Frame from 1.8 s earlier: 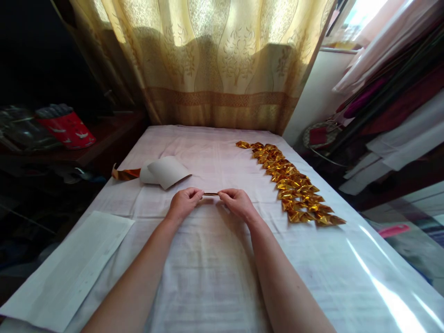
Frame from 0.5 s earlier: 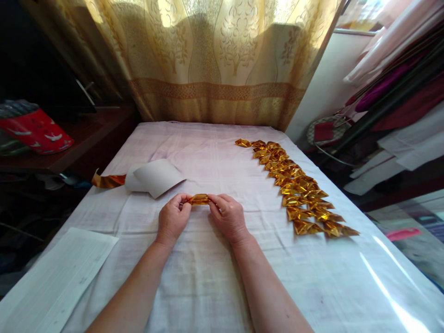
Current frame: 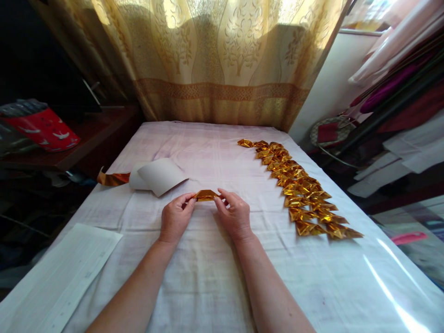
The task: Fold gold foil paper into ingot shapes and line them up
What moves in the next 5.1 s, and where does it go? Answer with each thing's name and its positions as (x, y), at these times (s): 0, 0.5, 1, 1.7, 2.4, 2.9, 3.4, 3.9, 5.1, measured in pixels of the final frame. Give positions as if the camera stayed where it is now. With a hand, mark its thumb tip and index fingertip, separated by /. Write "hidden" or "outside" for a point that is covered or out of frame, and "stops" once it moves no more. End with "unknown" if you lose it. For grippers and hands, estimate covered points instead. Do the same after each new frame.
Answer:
folded gold foil ingot: (206, 195) (206, 197) (204, 199) (205, 199) (205, 199) (223, 177) (248, 148) (245, 147) (245, 147)
white-backed gold foil sheet: (163, 176) (163, 176) (163, 176) (163, 176) (163, 176) (163, 176) (163, 176) (163, 176) (179, 173)
left hand: (194, 199)/(196, 196) (194, 198)/(197, 197) (194, 199)/(197, 197) (194, 200)/(197, 199) (194, 199)/(197, 197) (193, 197)/(195, 194) (191, 199)/(196, 198) (192, 199)/(197, 199) (159, 187)/(153, 184)
right hand: (217, 197)/(215, 192) (218, 198)/(214, 196) (215, 199)/(211, 200) (214, 199)/(209, 202) (218, 199)/(216, 201) (235, 179)/(233, 181) (257, 148)/(258, 150) (254, 145)/(254, 147) (194, 183)/(193, 176)

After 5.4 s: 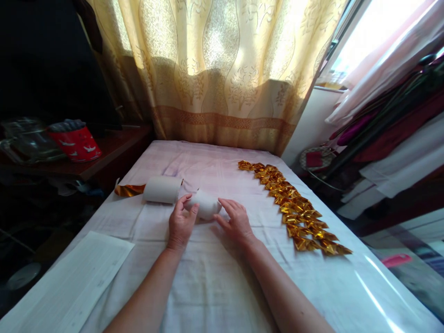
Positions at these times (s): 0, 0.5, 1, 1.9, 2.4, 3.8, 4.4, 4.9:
white-backed gold foil sheet: (203, 205) (235, 213) (231, 221) (231, 210) (223, 218) (230, 243) (224, 243) (222, 241)
left hand: (196, 203)/(190, 195) (226, 228)/(232, 225) (233, 241)/(229, 242) (227, 230)/(226, 230) (196, 204)/(200, 202) (223, 242)/(222, 250) (211, 240)/(215, 237) (211, 240)/(212, 233)
right hand: (216, 214)/(216, 201) (250, 200)/(247, 197) (245, 209)/(241, 216) (251, 207)/(244, 203) (237, 224)/(227, 221) (241, 245)/(235, 248) (235, 239)/(233, 242) (232, 233)/(231, 231)

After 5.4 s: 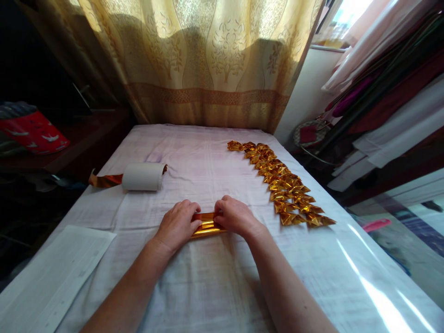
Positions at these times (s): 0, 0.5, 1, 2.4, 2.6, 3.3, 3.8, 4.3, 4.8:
white-backed gold foil sheet: (207, 225) (206, 219) (207, 214) (203, 217) stops
left hand: (197, 221)/(199, 215) (198, 212)/(196, 215) (197, 206)/(193, 209) (194, 213)/(194, 213) (197, 215)/(194, 213) (199, 222)/(194, 214) stops
right hand: (219, 218)/(217, 216) (219, 211)/(217, 208) (221, 205)/(220, 208) (216, 212)/(213, 218) (214, 211)/(210, 216) (205, 223)/(210, 217) (217, 225)/(208, 218) (219, 224)/(208, 220) (215, 223)/(208, 214)

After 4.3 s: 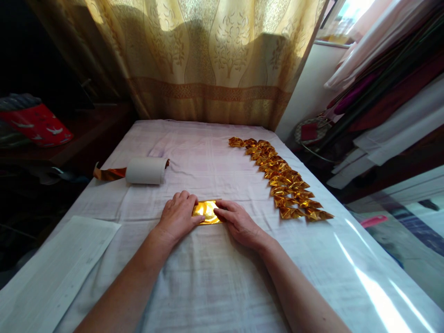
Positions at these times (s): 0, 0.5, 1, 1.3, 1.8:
left hand: (202, 217)/(197, 208) (202, 217)/(198, 210) (212, 219)/(204, 213) (198, 221)/(199, 216) (193, 221)/(196, 216)

